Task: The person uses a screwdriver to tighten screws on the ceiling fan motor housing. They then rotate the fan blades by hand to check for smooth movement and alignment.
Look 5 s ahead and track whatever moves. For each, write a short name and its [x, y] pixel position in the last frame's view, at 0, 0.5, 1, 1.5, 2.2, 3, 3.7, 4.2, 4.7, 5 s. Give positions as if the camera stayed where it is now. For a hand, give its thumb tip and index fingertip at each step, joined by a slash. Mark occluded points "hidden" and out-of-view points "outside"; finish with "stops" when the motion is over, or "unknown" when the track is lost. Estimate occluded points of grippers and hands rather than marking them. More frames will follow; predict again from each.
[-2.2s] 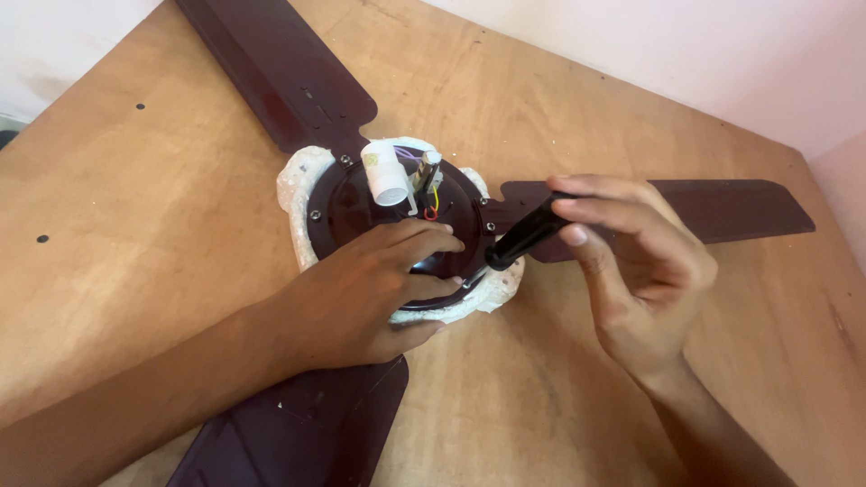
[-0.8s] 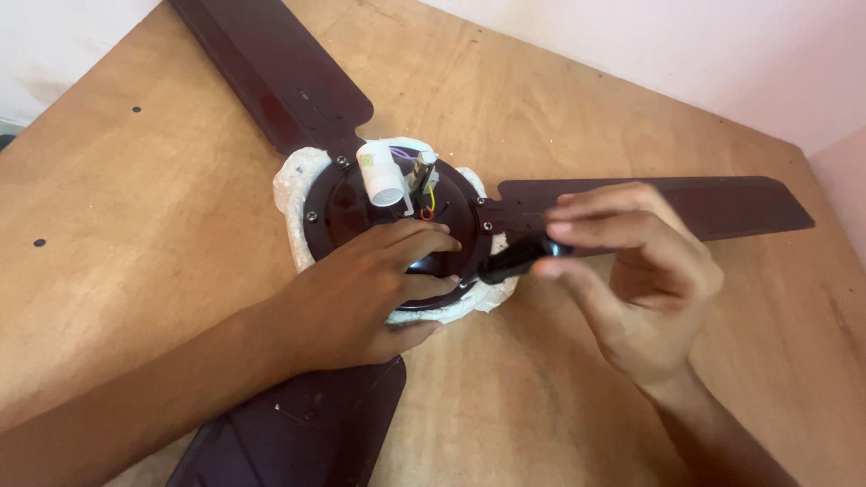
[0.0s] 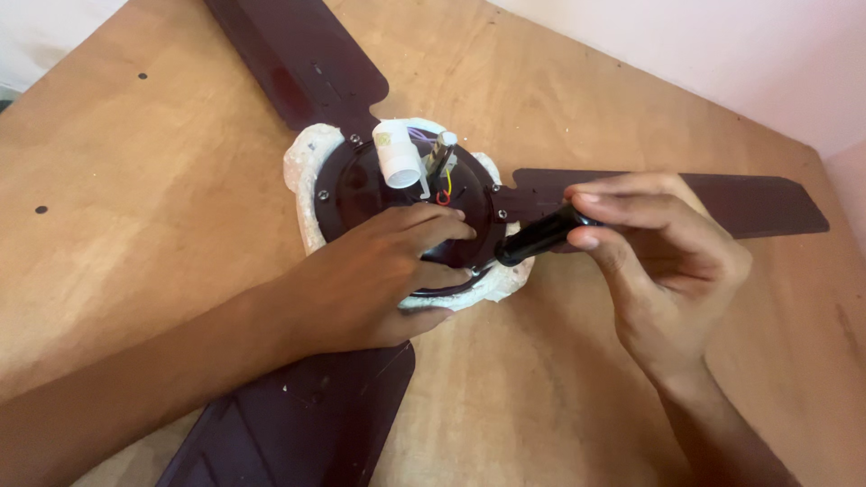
black-handled screwdriver: [530, 239] [509, 242] [512, 225] [524, 210] [521, 204] [522, 205] [521, 187] [519, 187] [514, 179] [532, 183]
left hand: [441, 318]/[464, 281] [440, 310]/[461, 278] [440, 314]/[463, 277] [441, 310]/[462, 273] [432, 303]/[455, 269] [433, 310]/[459, 273] [437, 305]/[459, 266] stops
right hand: [576, 220]/[582, 207] [532, 246]/[520, 207] [545, 212]/[530, 172] [532, 205]/[554, 148] [544, 198]/[546, 152] [548, 204]/[512, 146] [524, 187]/[534, 118] [534, 186]/[532, 131] [519, 176]/[526, 114] [530, 181]/[557, 106]

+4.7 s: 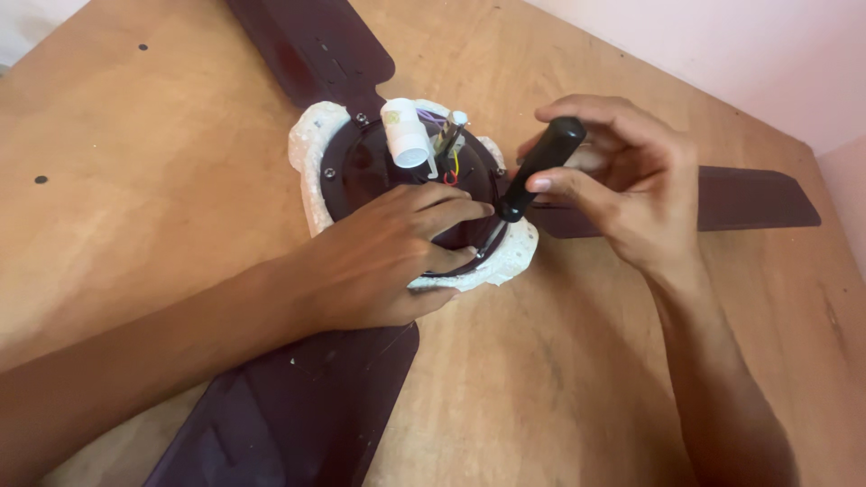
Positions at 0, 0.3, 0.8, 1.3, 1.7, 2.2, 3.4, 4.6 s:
black-handled screwdriver: [530, 176] [546, 181] [539, 191] [560, 179] [554, 344] [511, 382] [533, 363] [533, 363]
fan shaft with white capacitor and wires: [419, 138] [419, 138] [419, 138] [419, 138] [419, 138] [407, 156] [458, 192] [473, 176]
left hand: [448, 294]/[466, 262] [452, 300]/[472, 265] [450, 299]/[469, 265] [451, 301]/[472, 263] [456, 234]/[467, 199] [393, 177]/[388, 115] [401, 151]/[391, 106] [415, 197]/[390, 188]
right hand: [534, 174]/[544, 113] [543, 180]/[574, 106] [548, 197]/[548, 155] [558, 168]/[571, 114] [520, 297]/[520, 289] [469, 347]/[486, 323] [487, 242]/[483, 214] [500, 240]/[531, 245]

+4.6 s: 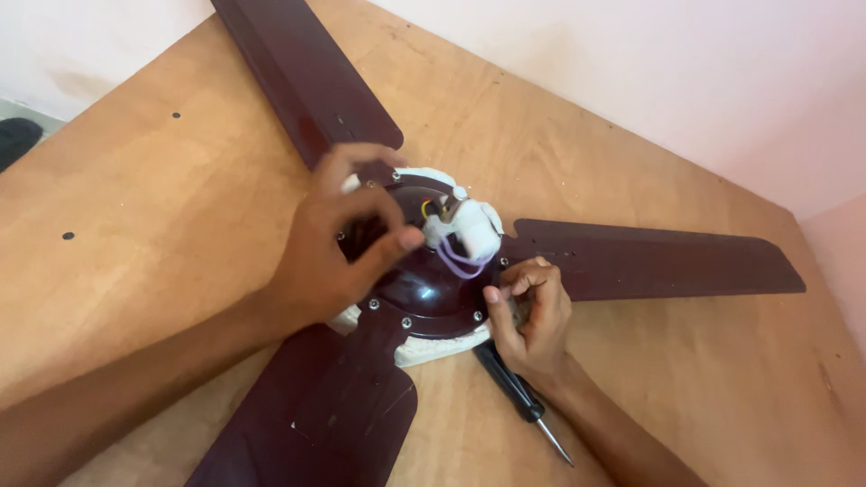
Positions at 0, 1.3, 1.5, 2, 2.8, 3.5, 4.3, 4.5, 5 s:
fan shaft with white capacitor and wires: [465, 227] [458, 235] [447, 205] [462, 228] [438, 202] [434, 202] [429, 219] [449, 238] [432, 212]
left hand: [417, 243]/[396, 235] [433, 267]/[411, 216] [432, 261]/[403, 196] [433, 271]/[409, 229] [434, 268]/[408, 181] [438, 273]/[418, 166] [435, 278]/[433, 201] [435, 277]/[434, 196] [431, 271]/[421, 203]

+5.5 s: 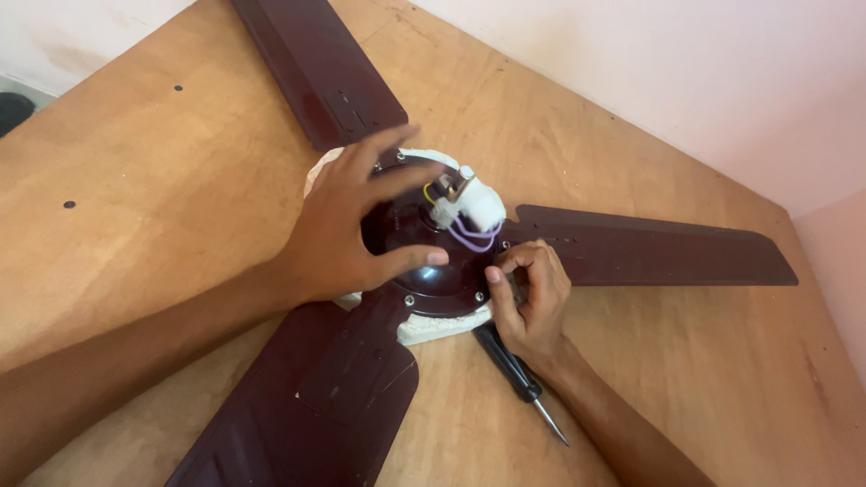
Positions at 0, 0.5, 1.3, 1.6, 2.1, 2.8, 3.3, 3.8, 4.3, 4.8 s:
fan shaft with white capacitor and wires: [470, 206] [426, 206] [452, 187] [430, 190] [455, 220] [440, 179] [433, 207] [468, 208] [428, 209] [431, 182]
left hand: [437, 262]/[434, 179] [433, 253]/[427, 187] [435, 254]/[419, 165] [434, 243]/[408, 176] [436, 260]/[432, 180] [431, 254]/[414, 204] [433, 237]/[422, 150] [428, 262]/[424, 207] [428, 253]/[409, 152] [427, 243]/[405, 162]

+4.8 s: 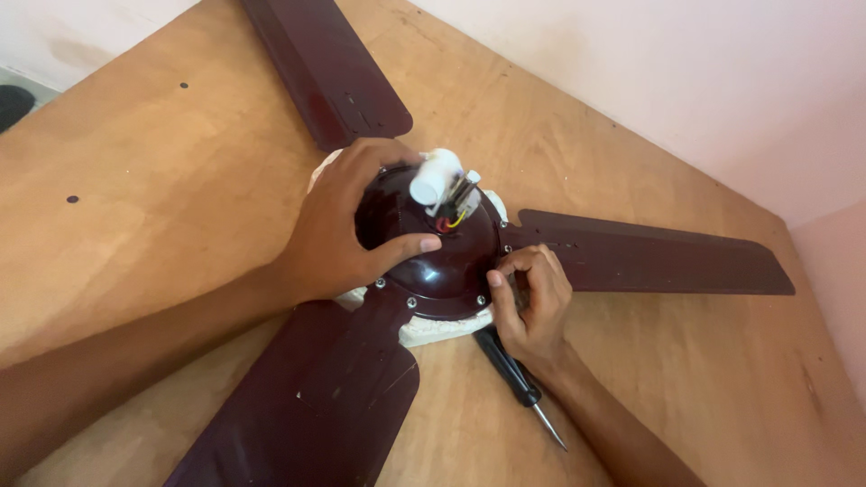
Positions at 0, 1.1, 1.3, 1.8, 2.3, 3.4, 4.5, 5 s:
fan shaft with white capacitor and wires: [442, 185] [479, 211] [455, 183] [474, 194] [475, 214] [463, 218] [440, 181] [474, 209]
left hand: [436, 245]/[417, 165] [440, 273]/[433, 206] [441, 254]/[417, 204] [434, 277]/[419, 245] [440, 270]/[437, 194] [440, 264]/[429, 188] [435, 263]/[431, 133] [432, 275]/[450, 188]

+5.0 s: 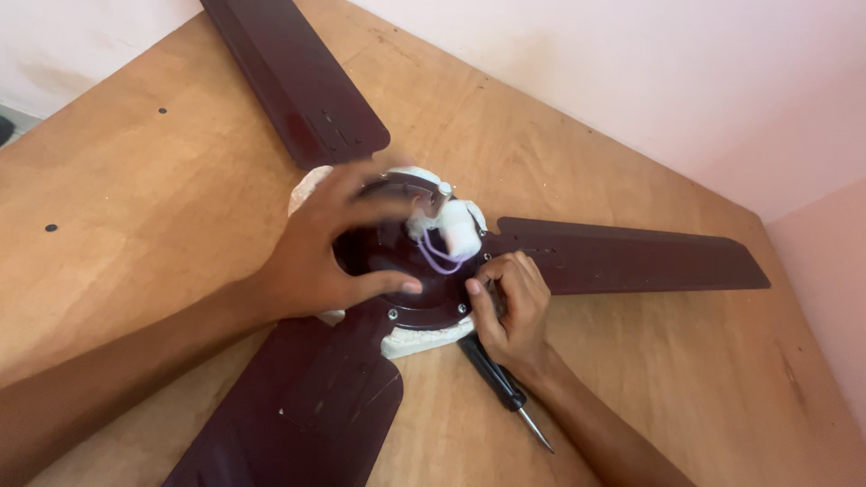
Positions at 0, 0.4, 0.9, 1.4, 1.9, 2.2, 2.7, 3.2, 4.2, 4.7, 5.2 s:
fan shaft with white capacitor and wires: [449, 227] [415, 197] [420, 231] [410, 195] [433, 197] [422, 230] [409, 209] [432, 195] [406, 204] [451, 212] [426, 234]
left hand: [412, 295]/[424, 209] [414, 287]/[404, 168] [409, 294]/[414, 224] [415, 274]/[391, 142] [406, 248]/[387, 161] [409, 274]/[382, 155] [400, 247]/[387, 153] [388, 230]/[375, 188] [403, 249]/[391, 156] [398, 238]/[390, 205] [400, 253]/[395, 209]

